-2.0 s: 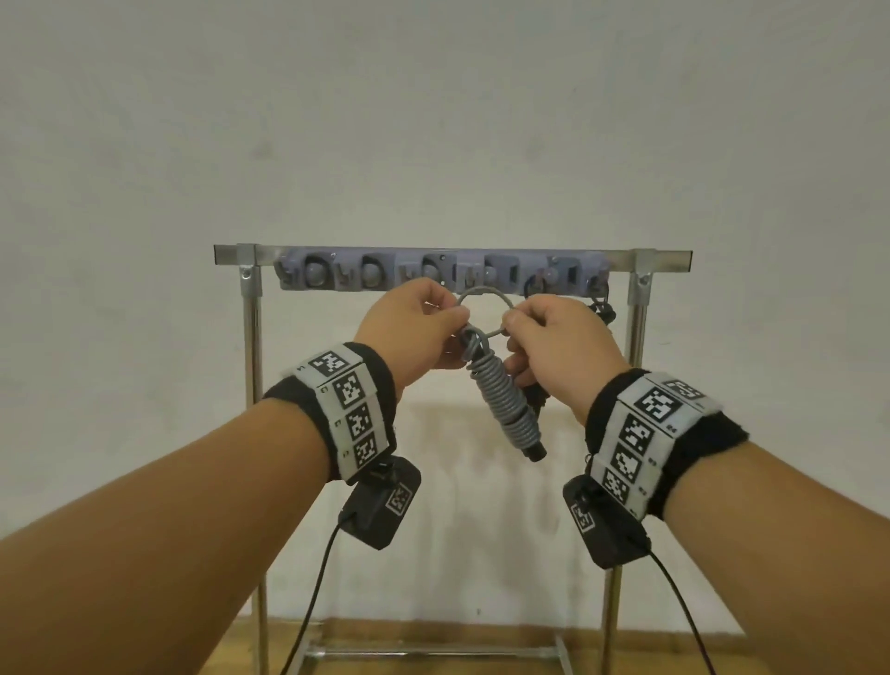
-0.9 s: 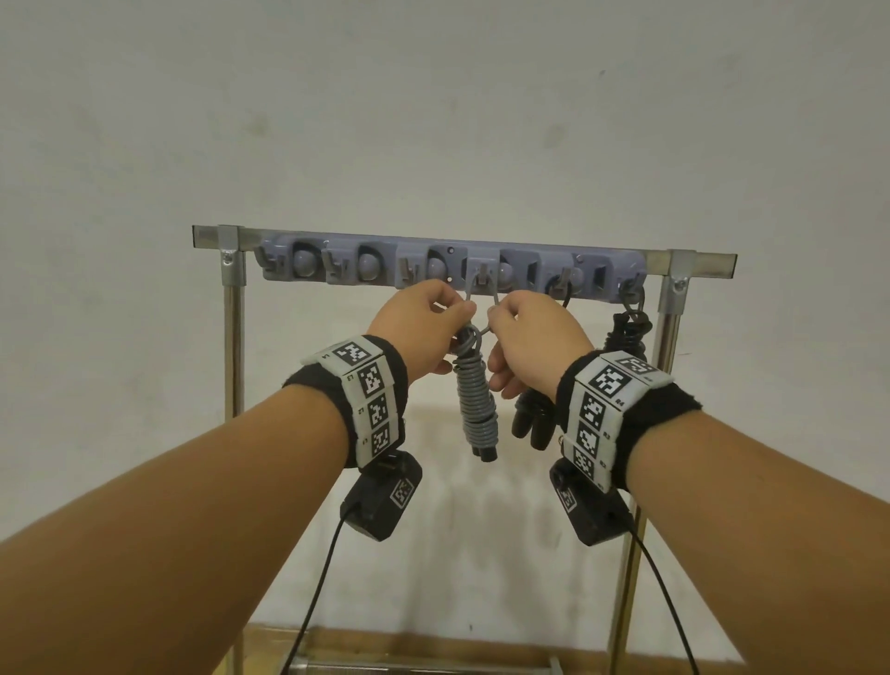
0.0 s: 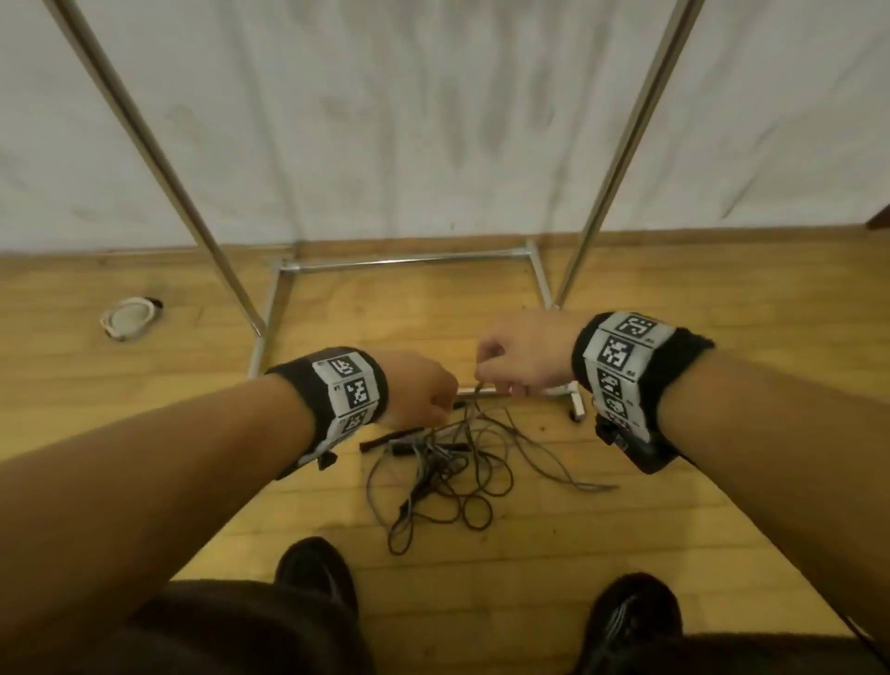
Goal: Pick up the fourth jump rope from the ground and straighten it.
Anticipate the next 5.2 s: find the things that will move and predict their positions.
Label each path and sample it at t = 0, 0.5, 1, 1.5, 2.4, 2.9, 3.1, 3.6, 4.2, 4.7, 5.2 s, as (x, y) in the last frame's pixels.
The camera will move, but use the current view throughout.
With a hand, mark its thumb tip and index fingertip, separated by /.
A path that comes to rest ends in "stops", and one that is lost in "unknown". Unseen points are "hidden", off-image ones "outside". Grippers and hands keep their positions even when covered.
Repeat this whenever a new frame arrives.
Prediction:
gray jump rope with black handles: (466, 443) (453, 434) (453, 451) (440, 428) (442, 403) (465, 450) (465, 450) (464, 437) (456, 425) (453, 369) (428, 320)
black jump rope: (442, 487) (442, 487) (442, 487) (436, 456) (424, 459) (447, 449) (445, 450) (485, 415) (471, 440) (422, 539) (422, 539)
left hand: (451, 409)/(442, 413) (418, 426)/(420, 431) (422, 459)/(430, 441) (424, 428)/(418, 420) (381, 371)/(395, 378) (427, 305)/(441, 323) (434, 267)/(438, 307) (459, 426)/(447, 398) (460, 385)/(460, 390) (467, 267)/(458, 283) outside/(424, 36)
right hand: (471, 366)/(484, 380) (481, 424)/(487, 435) (478, 425)/(481, 433) (457, 400)/(452, 399) (491, 341)/(496, 342) (479, 367)/(457, 348) (442, 390)/(414, 370) (528, 298)/(516, 333) (546, 343)/(539, 352) (440, 311)/(445, 317) (481, 389)/(499, 314)

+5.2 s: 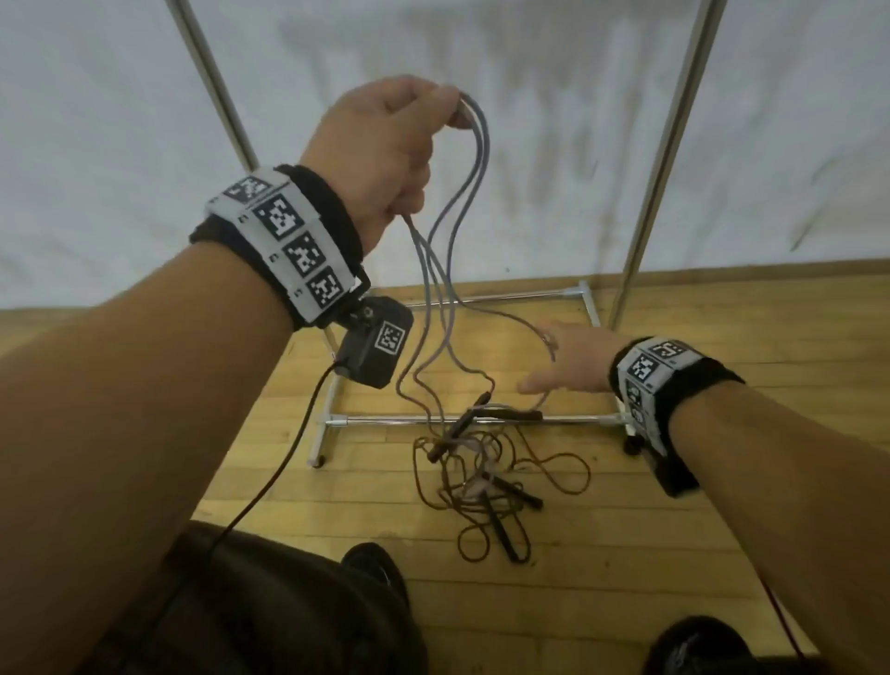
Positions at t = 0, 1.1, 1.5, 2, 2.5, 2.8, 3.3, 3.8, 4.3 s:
gray jump rope with black handles: (448, 285) (479, 372) (468, 366) (466, 387) (445, 356) (475, 354) (453, 221) (506, 260) (464, 242)
left hand: (441, 98)/(455, 126) (509, 362)/(512, 350) (464, 336)/(466, 354) (475, 328)/(474, 325) (403, 239)/(410, 256) (485, 246)/(489, 274) (308, 44)/(318, 50) (506, 134)/(532, 145) (509, 197)/(505, 220)
right hand: (516, 391)/(536, 332) (523, 210)/(497, 221) (555, 243)/(551, 264) (463, 359)/(463, 368) (604, 373)/(611, 388) (480, 309)/(475, 300) (544, 331)/(553, 369) (564, 213)/(549, 160) (523, 243)/(499, 226)

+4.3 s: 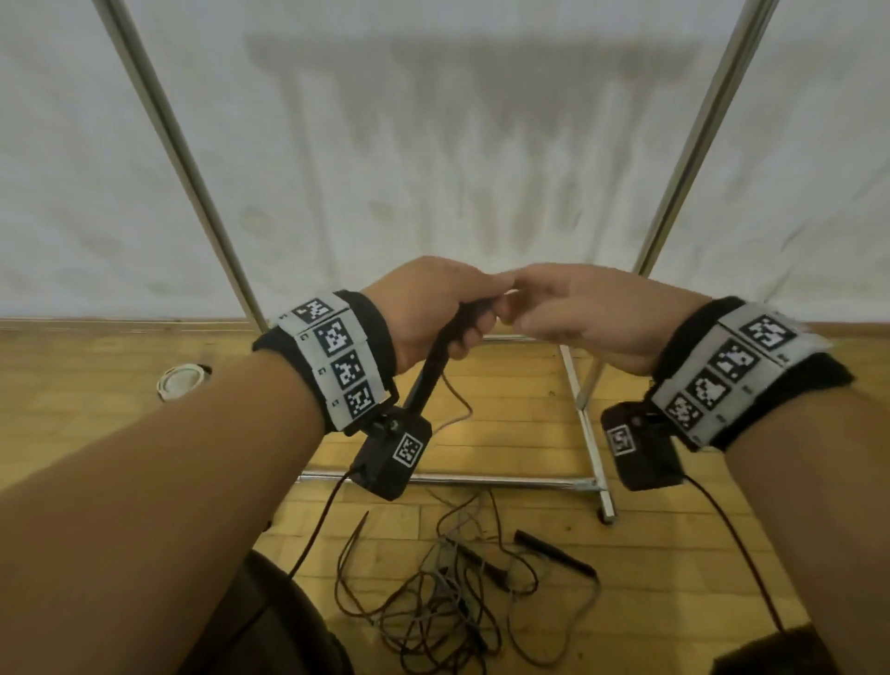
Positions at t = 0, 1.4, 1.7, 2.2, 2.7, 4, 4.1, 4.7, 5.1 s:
gray jump rope with black handles: (452, 355) (489, 375) (463, 297) (514, 286) (480, 348) (467, 382) (480, 374) (411, 312) (465, 390)
left hand: (503, 280)/(499, 311) (500, 301)/(491, 313) (370, 217)/(376, 239) (412, 250)/(420, 239) (458, 254)/(464, 232) (470, 270)/(469, 257) (501, 304)/(500, 307) (238, 227)/(247, 243) (395, 260)/(395, 258)
right hand: (517, 337)/(489, 310) (509, 316)/(517, 343) (553, 334)/(568, 369) (539, 300)/(552, 337) (537, 309)/(552, 341) (525, 309)/(527, 339) (521, 292)/(520, 321) (648, 381)/(679, 415) (556, 326)/(562, 361)

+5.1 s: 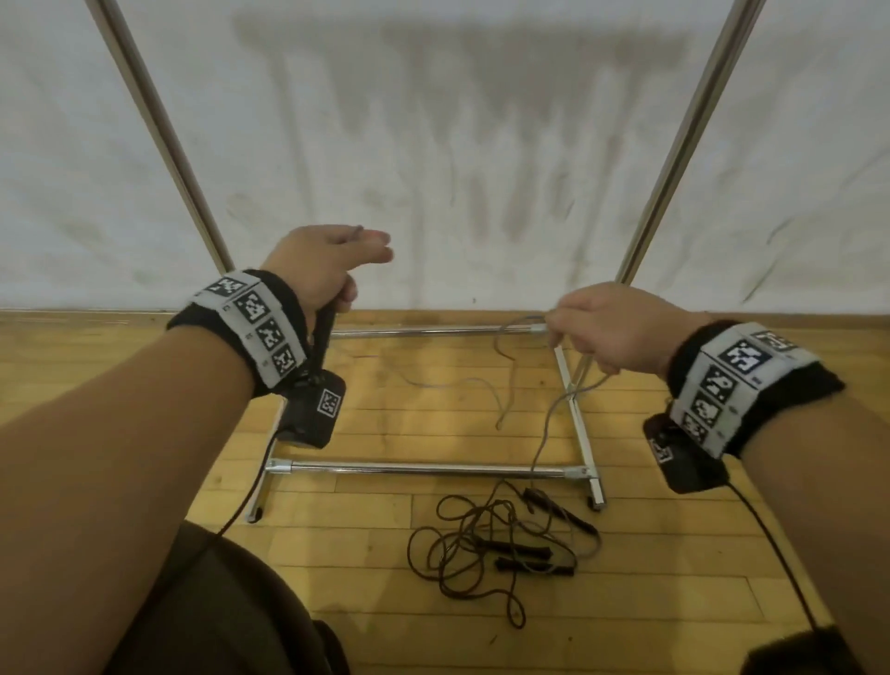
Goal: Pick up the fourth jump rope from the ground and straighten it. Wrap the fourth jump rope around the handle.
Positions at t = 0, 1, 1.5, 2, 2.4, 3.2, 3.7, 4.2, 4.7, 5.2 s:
gray jump rope with black handles: (459, 376) (423, 330) (477, 371) (388, 303) (387, 397) (444, 389) (436, 237) (457, 319) (469, 296) (482, 281)
left hand: (389, 244)/(388, 243) (301, 249)/(307, 263) (501, 312)/(491, 332) (278, 170)/(285, 189) (380, 267)/(382, 261) (480, 337)/(498, 350) (290, 183)/(312, 164) (434, 236)/(454, 240) (424, 215)/(450, 209) (450, 252)/(443, 265)
right hand: (549, 312)/(555, 347) (639, 355)/(666, 389) (504, 289)/(512, 326) (578, 361)/(598, 390) (556, 363)/(561, 379) (485, 291)/(485, 296) (594, 273)/(611, 310) (498, 303)/(507, 269) (470, 279)/(462, 336) (512, 263)/(521, 303)

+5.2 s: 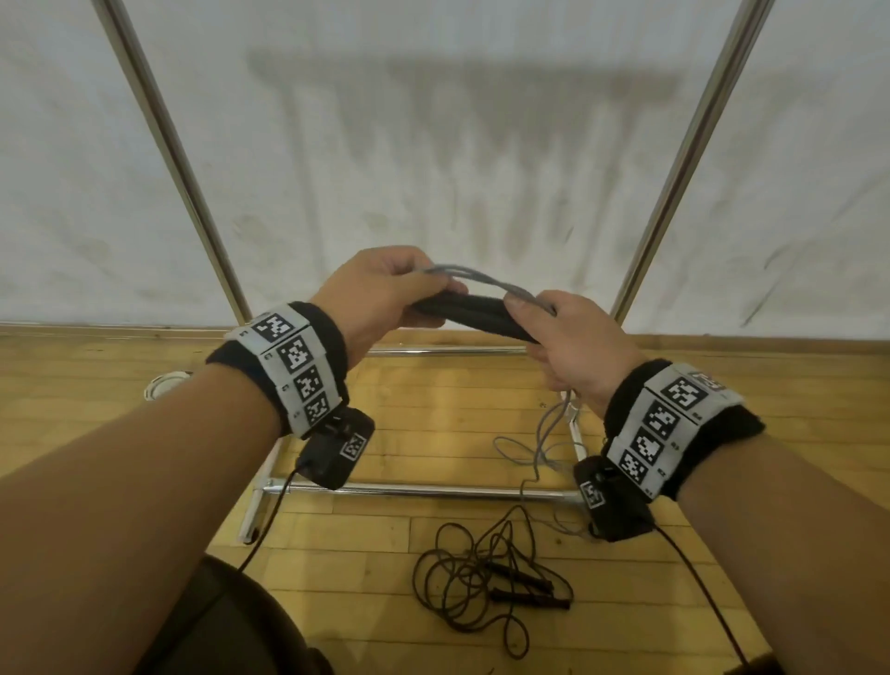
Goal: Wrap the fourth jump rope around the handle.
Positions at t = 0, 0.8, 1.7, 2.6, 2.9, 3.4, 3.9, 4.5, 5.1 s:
gray jump rope with black handles: (481, 309) (492, 371) (492, 352) (504, 371) (515, 361) (479, 345) (529, 412) (458, 302) (512, 403)
left hand: (450, 281)/(443, 294) (476, 402)/(473, 384) (507, 375)/(480, 359) (497, 395)/(471, 378) (520, 387)/(486, 368) (476, 353)/(445, 342) (522, 432)/(501, 404) (459, 321)/(436, 319) (494, 416)/(483, 393)
right hand: (510, 292)/(519, 330) (508, 353)/(521, 365) (503, 306)/(503, 343) (535, 337)/(537, 348) (539, 324)/(535, 342) (501, 374)/(511, 395) (534, 353)/(540, 373) (485, 378)/(490, 413) (525, 350)/(539, 370)

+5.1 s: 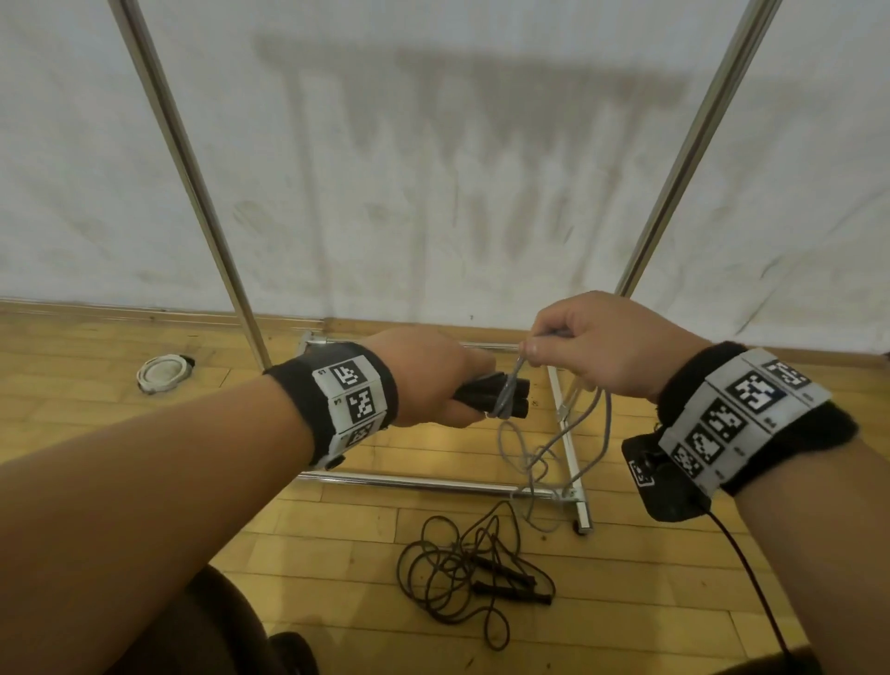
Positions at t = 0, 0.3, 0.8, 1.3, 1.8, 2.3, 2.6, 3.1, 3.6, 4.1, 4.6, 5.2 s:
gray jump rope with black handles: (501, 395) (534, 372) (468, 331) (513, 399) (529, 303) (520, 418) (539, 418) (522, 313) (532, 407) (525, 380) (488, 290) (484, 254)
left hand: (482, 407)/(473, 384) (522, 391)/(512, 366) (444, 340)/(443, 321) (484, 401)/(498, 371) (502, 319)/(488, 296) (497, 404)/(479, 393) (518, 410)/(514, 383) (489, 327)/(481, 291) (508, 388)/(511, 354) (498, 359)/(508, 317) (513, 298)/(504, 327) (492, 283)/(477, 285)
right hand: (516, 342)/(528, 363) (522, 314)/(527, 350) (479, 383)/(488, 413) (516, 359)/(521, 368) (515, 331)/(502, 337) (515, 408)/(525, 411) (536, 383)/(546, 364) (499, 347)/(493, 375) (509, 379)/(534, 384) (518, 342)/(513, 372) (510, 295)/(488, 328) (529, 317)/(524, 346)

